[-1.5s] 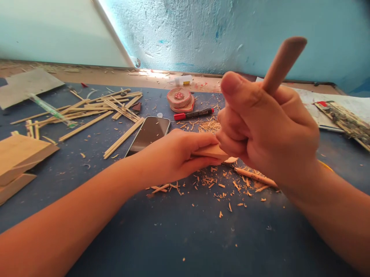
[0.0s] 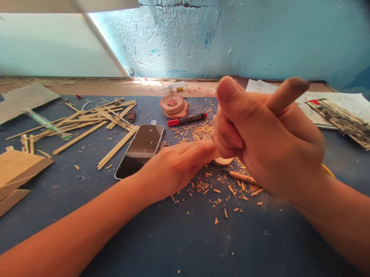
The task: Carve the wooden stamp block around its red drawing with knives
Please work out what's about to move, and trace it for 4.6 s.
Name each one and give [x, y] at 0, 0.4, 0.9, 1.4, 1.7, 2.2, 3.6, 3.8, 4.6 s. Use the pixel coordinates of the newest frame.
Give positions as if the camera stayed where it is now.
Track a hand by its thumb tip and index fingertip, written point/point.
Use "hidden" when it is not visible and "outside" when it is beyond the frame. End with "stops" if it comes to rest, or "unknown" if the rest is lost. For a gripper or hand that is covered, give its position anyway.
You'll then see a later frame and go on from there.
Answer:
wooden stamp block with red drawing: [199, 147] [193, 148] [199, 145] [203, 155] [197, 152] [198, 154] [210, 159] [211, 159] [213, 162]
wooden-handled carving knife: [279, 102] [238, 136] [220, 115] [217, 113] [261, 72] hidden hidden hidden hidden
left hand: [201, 159]/[223, 158] [201, 154]/[208, 138] [205, 160]/[206, 135] [213, 183]/[201, 112] [209, 175]/[199, 125] [208, 176]/[195, 137] [222, 178]/[215, 142] stops

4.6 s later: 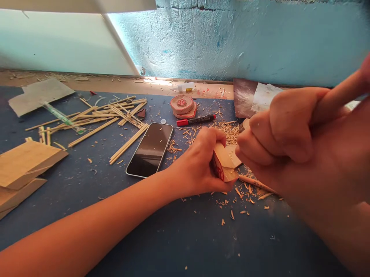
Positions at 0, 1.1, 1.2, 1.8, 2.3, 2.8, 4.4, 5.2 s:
wooden stamp block with red drawing: [224, 163] [224, 159] [224, 159] [226, 159] [226, 163] [222, 164] [220, 162] [225, 171]
wooden-handled carving knife: hidden [298, 107] [296, 103] hidden [304, 98] [252, 133] hidden [277, 102]
left hand: [229, 179]/[225, 144] [232, 178]/[221, 146] [232, 178]/[222, 145] [231, 177]/[226, 145] [231, 180]/[227, 146] [228, 182]/[219, 150] [230, 184]/[217, 147] [231, 184]/[228, 150]

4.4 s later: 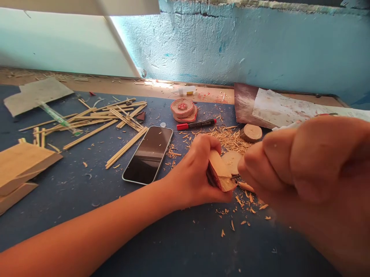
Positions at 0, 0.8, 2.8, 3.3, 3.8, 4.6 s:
wooden stamp block with red drawing: [220, 171] [226, 180] [221, 170] [221, 170] [224, 169] [225, 178]
wooden-handled carving knife: hidden [284, 117] hidden hidden [346, 128] [254, 147]
left hand: [230, 193]/[218, 155] [231, 194]/[229, 159] [229, 187]/[218, 155] [229, 186]/[218, 154] [229, 185]/[220, 155] [230, 191]/[223, 160]

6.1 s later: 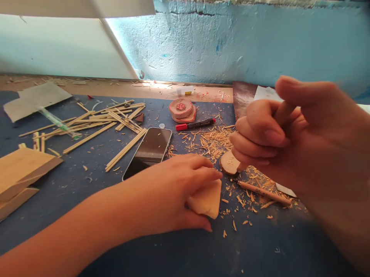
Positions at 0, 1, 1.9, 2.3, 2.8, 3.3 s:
wooden stamp block with red drawing: [206, 199] [208, 173] stops
left hand: [209, 223]/[214, 186] [213, 197]/[215, 174] [212, 189]/[215, 160] [210, 189]/[216, 163] [207, 184]/[216, 152] [207, 185]/[217, 157]
right hand: [271, 68]/[291, 143] [231, 140]/[252, 213] [222, 171]/[256, 221] [214, 166]/[254, 212] [223, 203]/[268, 232] [216, 182]/[250, 222]

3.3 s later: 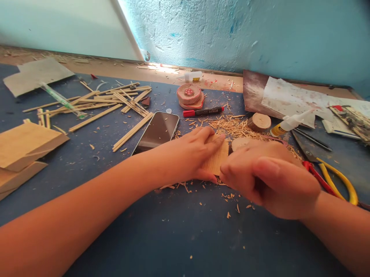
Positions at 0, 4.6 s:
wooden stamp block with red drawing: [216, 159] [220, 143]
left hand: [212, 171]/[223, 145] [231, 167]/[217, 124]

